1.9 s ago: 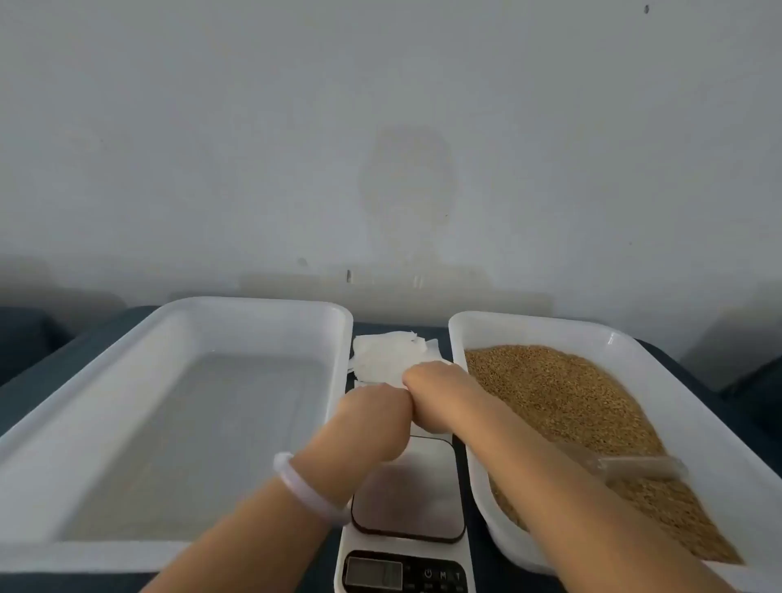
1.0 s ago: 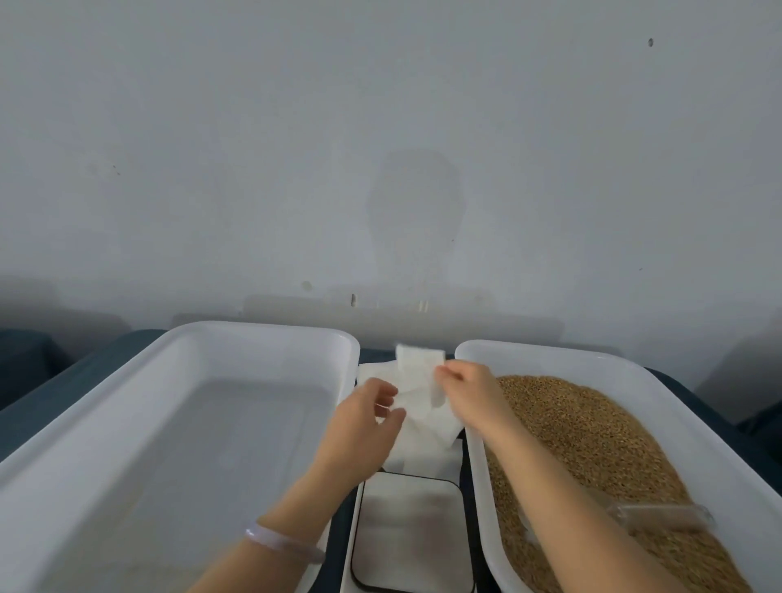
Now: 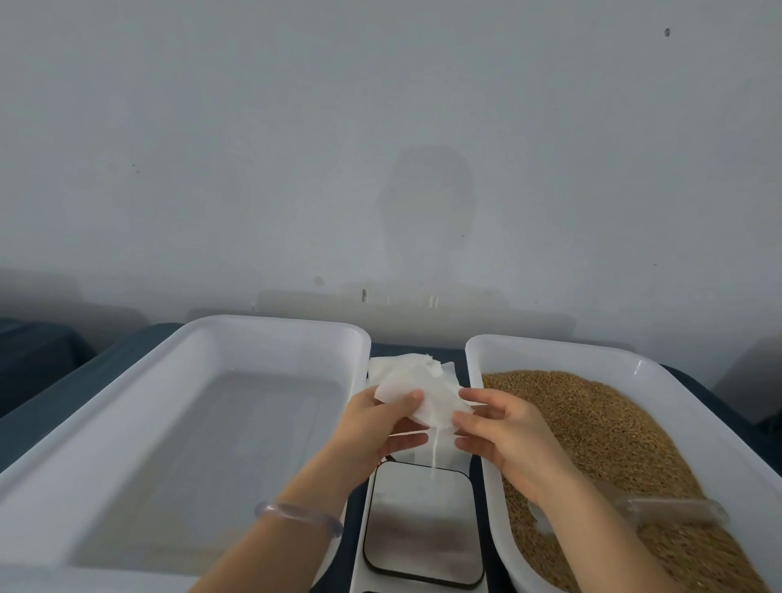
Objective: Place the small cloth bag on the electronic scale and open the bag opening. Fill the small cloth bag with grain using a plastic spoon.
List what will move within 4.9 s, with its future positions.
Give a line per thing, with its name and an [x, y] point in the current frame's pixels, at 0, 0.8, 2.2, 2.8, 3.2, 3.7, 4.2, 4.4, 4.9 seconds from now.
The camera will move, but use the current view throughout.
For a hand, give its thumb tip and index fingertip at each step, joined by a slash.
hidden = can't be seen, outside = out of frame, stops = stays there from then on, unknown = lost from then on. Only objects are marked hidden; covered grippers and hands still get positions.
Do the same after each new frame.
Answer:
small white cloth bag: [425, 396] [441, 446] [426, 487] [412, 477] [419, 460] [439, 444] [522, 426] [546, 435] [536, 459]
clear plastic scoop: [629, 511] [629, 511] [629, 511] [629, 511] [607, 492] [576, 486] [620, 474] [648, 473] [662, 446]
left hand: [419, 394]/[420, 393] [454, 405]/[448, 424] [470, 472]/[465, 472] [469, 499]/[453, 485] [478, 469]/[460, 454] [483, 442]/[449, 422] [556, 463]/[526, 404] [588, 470]/[551, 420] [574, 473]/[530, 446]
right hand: [451, 414]/[455, 390] [452, 407]/[457, 405] [453, 456]/[447, 483] [587, 480]/[556, 445] [633, 516]/[623, 489] [592, 510]/[585, 499] [644, 492]/[633, 477] [668, 487]/[648, 464] [696, 463]/[670, 436]

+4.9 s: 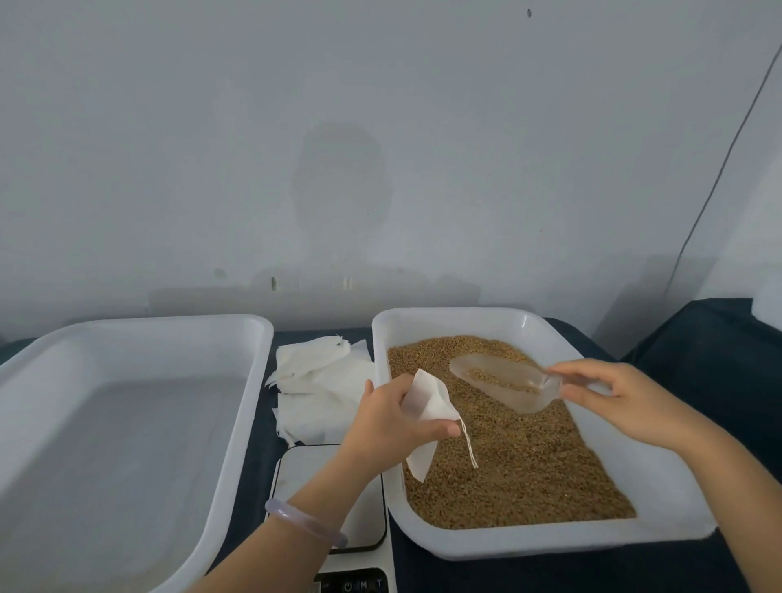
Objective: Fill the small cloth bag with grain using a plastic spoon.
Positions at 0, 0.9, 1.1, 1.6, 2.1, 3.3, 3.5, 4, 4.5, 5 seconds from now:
small white cloth bag: [429, 417] [438, 428] [439, 426] [440, 428] [437, 423] [422, 427] [436, 427] [435, 440] [442, 449] [451, 458]
clear plastic scoop: [528, 385] [503, 391] [505, 385] [493, 367] [485, 360] [490, 436] [498, 426] [507, 419] [513, 420] [528, 403]
left hand: [460, 423]/[425, 406] [474, 434]/[435, 403] [479, 425]/[435, 405] [475, 418]/[428, 405] [468, 410]/[429, 394] [459, 421]/[426, 411] [466, 450]/[428, 412] [443, 436]/[440, 385] [441, 436]/[440, 428] [447, 424]/[448, 427]
right hand: [555, 395]/[536, 376] [529, 381]/[508, 364] [526, 371]/[506, 353] [504, 349]/[485, 336] [500, 341]/[478, 321] [504, 431]/[492, 414] [517, 426]/[504, 410] [531, 425]/[518, 409] [535, 424]/[522, 406] [553, 405]/[539, 388]

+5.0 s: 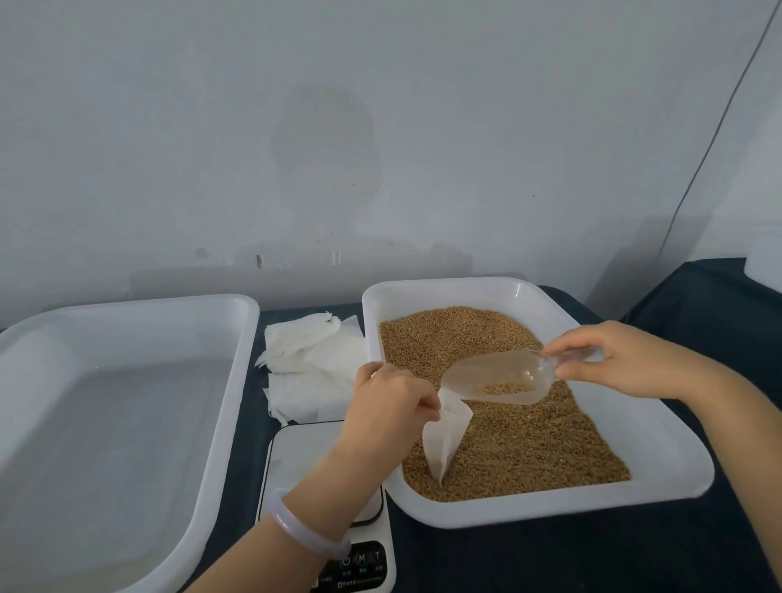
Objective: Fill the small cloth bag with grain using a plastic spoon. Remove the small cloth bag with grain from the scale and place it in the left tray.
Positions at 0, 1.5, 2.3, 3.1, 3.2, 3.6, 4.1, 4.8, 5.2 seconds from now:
small white cloth bag: [446, 430] [413, 392] [318, 442] [324, 448] [325, 446] [325, 450] [327, 447] [323, 449] [323, 442]
clear plastic scoop: [523, 373] [512, 422] stops
left hand: [441, 397]/[442, 400] [413, 344]/[395, 348] [315, 435]/[301, 429] [319, 439]/[299, 443] [318, 445]/[303, 434] [318, 452]/[304, 449] [317, 465]/[309, 443] [278, 456]/[290, 425] [285, 483]/[295, 421]
right hand: [549, 373]/[534, 357] [388, 379]/[394, 339] [322, 436]/[341, 434] [331, 439]/[338, 446] [327, 440]/[339, 444] [319, 442]/[313, 422] [323, 436]/[315, 421] [333, 430]/[322, 426] [337, 415]/[335, 424]

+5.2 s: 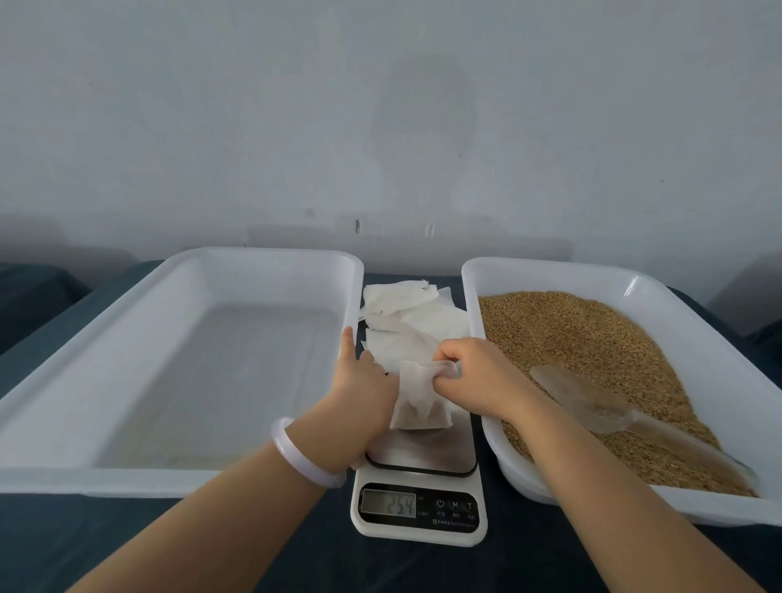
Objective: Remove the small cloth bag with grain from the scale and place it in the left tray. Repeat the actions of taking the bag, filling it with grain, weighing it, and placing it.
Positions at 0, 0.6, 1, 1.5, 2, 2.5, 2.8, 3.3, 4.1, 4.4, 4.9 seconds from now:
small white cloth bag: [422, 395] [426, 391] [274, 339] [150, 403] [153, 415] stops
small white cloth bag: hidden hidden hidden hidden hidden hidden hidden hidden [420, 327] [452, 297] [459, 313]
left hand: [382, 425]/[393, 373] [425, 381]/[407, 386] [254, 339]/[268, 338] [109, 378]/[112, 383] [129, 363]/[99, 364] [356, 323]/[354, 324] [367, 330]/[364, 322] [374, 335]/[370, 324] [358, 339]/[374, 319] [365, 340]/[378, 316] [430, 316]/[449, 279]
right hand: [439, 372]/[436, 380] [423, 361]/[416, 361] [423, 360]/[419, 355] [424, 360]/[419, 359] [424, 361]/[416, 361] [425, 364]/[424, 353] [430, 346]/[426, 322] [439, 326]/[430, 326] [448, 296]/[454, 312] [454, 296]/[450, 285] [445, 303]/[452, 291]

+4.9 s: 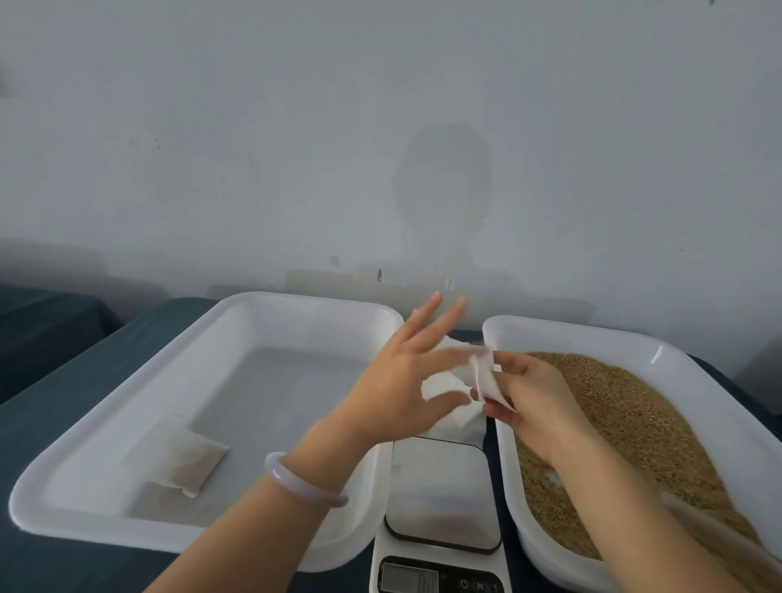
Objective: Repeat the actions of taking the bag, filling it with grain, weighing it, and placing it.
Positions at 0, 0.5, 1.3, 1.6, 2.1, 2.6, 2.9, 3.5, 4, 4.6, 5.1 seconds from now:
small white cloth bag: [484, 378] [434, 419] [441, 448] [462, 443] [457, 426] [451, 423] [450, 425] [492, 398] [561, 413] [583, 437] [571, 445]
clear plastic scoop: [678, 509] [678, 509] [678, 509] [678, 509] [678, 509] [674, 419] [606, 416] [639, 436] [748, 389] [716, 403] [683, 393]
left hand: [456, 380]/[476, 345] [442, 387]/[431, 393] [464, 462]/[465, 432] [468, 485]/[483, 443] [488, 457]/[480, 444] [494, 445]/[483, 412] [494, 444]/[481, 412] [524, 414]/[503, 383] [595, 426]/[566, 396] [624, 462]/[577, 424] [612, 452]/[567, 421]
right hand: [469, 365]/[476, 353] [450, 401]/[452, 379] [480, 426]/[470, 454] [495, 446]/[461, 445] [661, 508]/[651, 470] [639, 446]/[659, 448] [583, 439]/[595, 438] [639, 447]/[633, 438] [765, 403]/[727, 376] [718, 376]/[691, 353] [705, 368]/[674, 343]

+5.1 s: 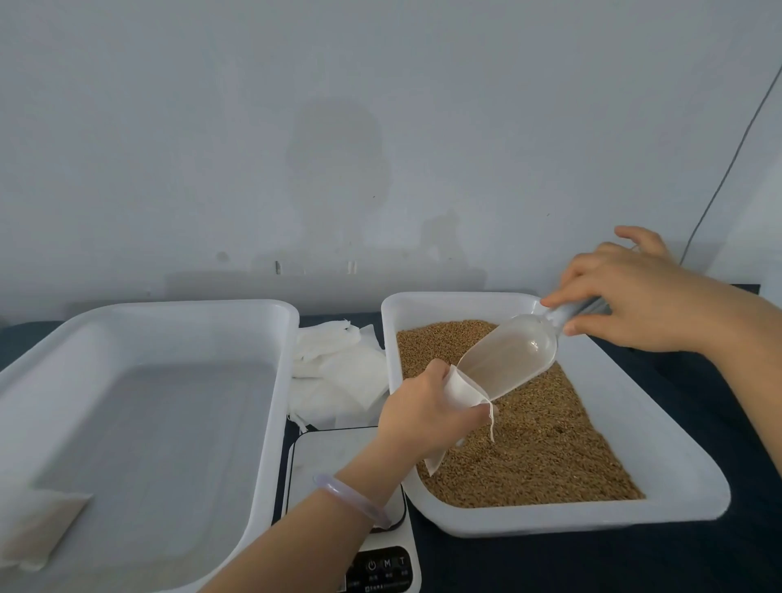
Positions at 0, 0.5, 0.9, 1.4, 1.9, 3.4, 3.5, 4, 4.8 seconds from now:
small white cloth bag: [459, 407] [437, 386] [385, 373] [342, 425] [341, 455] [349, 446] [349, 446] [348, 441] [351, 414]
clear plastic scoop: [529, 344] [511, 427] [495, 440] stops
left hand: [492, 405]/[455, 385] [438, 356]/[459, 370] [387, 327]/[410, 329] [346, 434]/[325, 432] [339, 449]/[308, 449] [352, 451]/[334, 416] [353, 450]/[334, 416] [336, 419]/[334, 423] [361, 454]/[366, 418]
right hand: [554, 317]/[530, 299] [525, 424]/[524, 410] [376, 390]/[363, 365] [331, 430]/[356, 422] [334, 465]/[375, 447] [327, 471]/[337, 430] [327, 471]/[337, 429] [333, 458]/[345, 403] [354, 383]/[343, 395]

